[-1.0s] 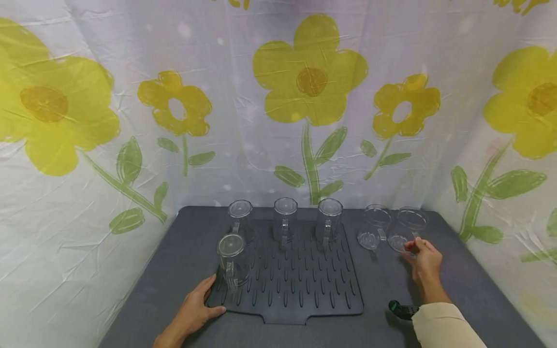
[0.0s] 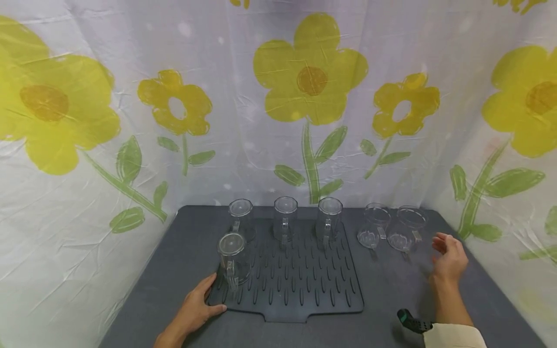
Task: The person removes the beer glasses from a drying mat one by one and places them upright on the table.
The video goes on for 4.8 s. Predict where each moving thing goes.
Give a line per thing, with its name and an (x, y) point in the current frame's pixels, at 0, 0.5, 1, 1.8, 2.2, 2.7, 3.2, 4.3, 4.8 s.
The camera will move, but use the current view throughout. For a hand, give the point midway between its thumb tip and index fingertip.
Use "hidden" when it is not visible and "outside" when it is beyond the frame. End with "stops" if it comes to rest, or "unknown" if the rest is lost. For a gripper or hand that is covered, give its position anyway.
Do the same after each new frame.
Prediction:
right hand: (437, 233) (429, 234) (405, 238) (326, 250) (302, 256) (278, 263) (255, 265) (233, 272) (225, 275)

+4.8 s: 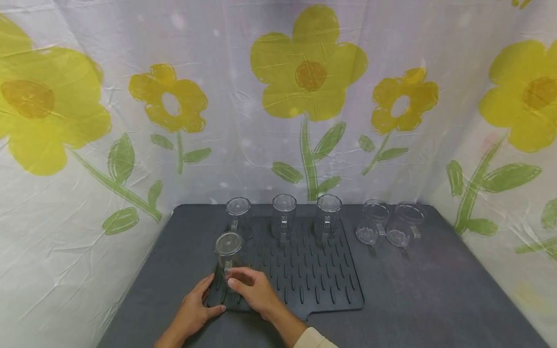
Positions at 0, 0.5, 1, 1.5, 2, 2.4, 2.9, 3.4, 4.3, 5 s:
clear beer glass with handle: (231, 256) (231, 257) (243, 255) (261, 255) (279, 254) (290, 251) (306, 248) (324, 244) (323, 250) (317, 255)
left hand: (216, 290) (216, 289) (216, 290) (216, 290) (216, 290) (216, 291) (215, 291) (215, 291) (226, 269) (263, 251)
right hand: (224, 276) (218, 278) (231, 277) (250, 278) (267, 279) (279, 279) (296, 277) (310, 273) (307, 284) (297, 292)

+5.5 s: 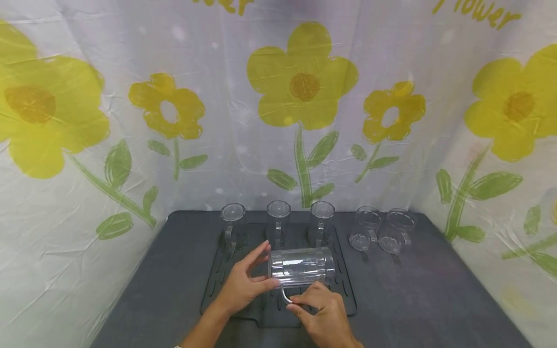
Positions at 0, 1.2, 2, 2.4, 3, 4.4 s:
clear beer glass with handle: (301, 267) (293, 256) (290, 255) (290, 255) (290, 256) (335, 234)
left hand: (269, 259) (266, 261) (272, 266) (275, 267) (276, 267) (218, 270)
right hand: (282, 302) (303, 279) (299, 272) (291, 274) (286, 282) (335, 257)

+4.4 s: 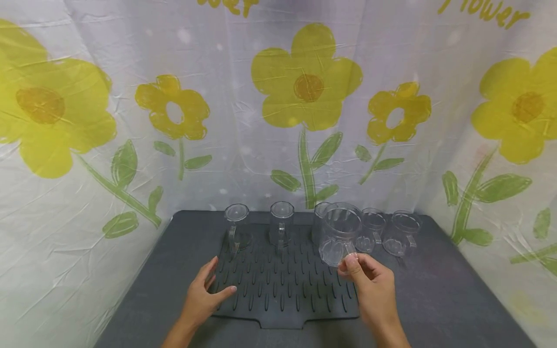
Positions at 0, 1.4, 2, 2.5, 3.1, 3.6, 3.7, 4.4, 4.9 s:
clear beer glass with handle: (339, 235) (408, 208) (441, 203) (453, 214) (444, 234) (436, 239) stops
left hand: (222, 270) (217, 293) unknown
right hand: (338, 258) (411, 228) (447, 220) (458, 227) (452, 248) (445, 252) (444, 252) (453, 247) (477, 234)

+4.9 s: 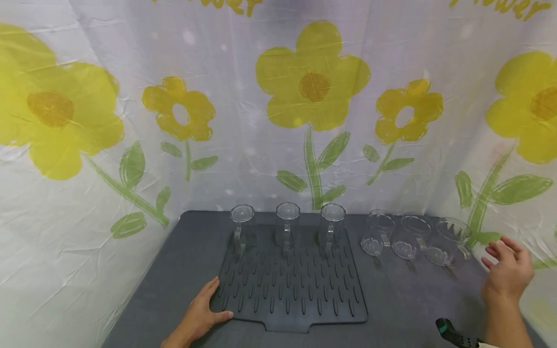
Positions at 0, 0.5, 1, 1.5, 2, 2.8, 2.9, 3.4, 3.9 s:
right hand: (492, 238) (475, 237) (415, 228) (370, 226) (350, 228) (329, 230) (327, 230) (320, 233) (323, 235)

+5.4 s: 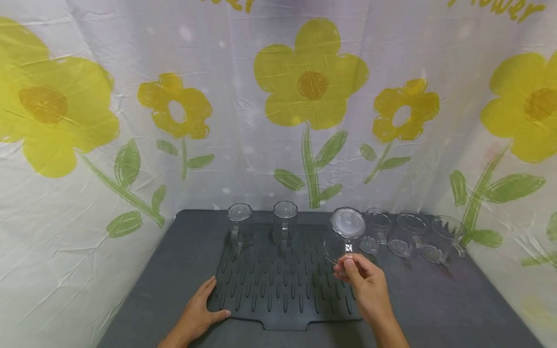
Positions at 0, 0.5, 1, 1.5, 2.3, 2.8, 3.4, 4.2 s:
clear beer glass with handle: (345, 236) (351, 235) (347, 241) (348, 246) (341, 251) (331, 257) (319, 264) (311, 259)
right hand: (336, 259) (339, 263) (334, 272) (330, 278) (320, 283) (310, 290) (299, 299) (327, 273)

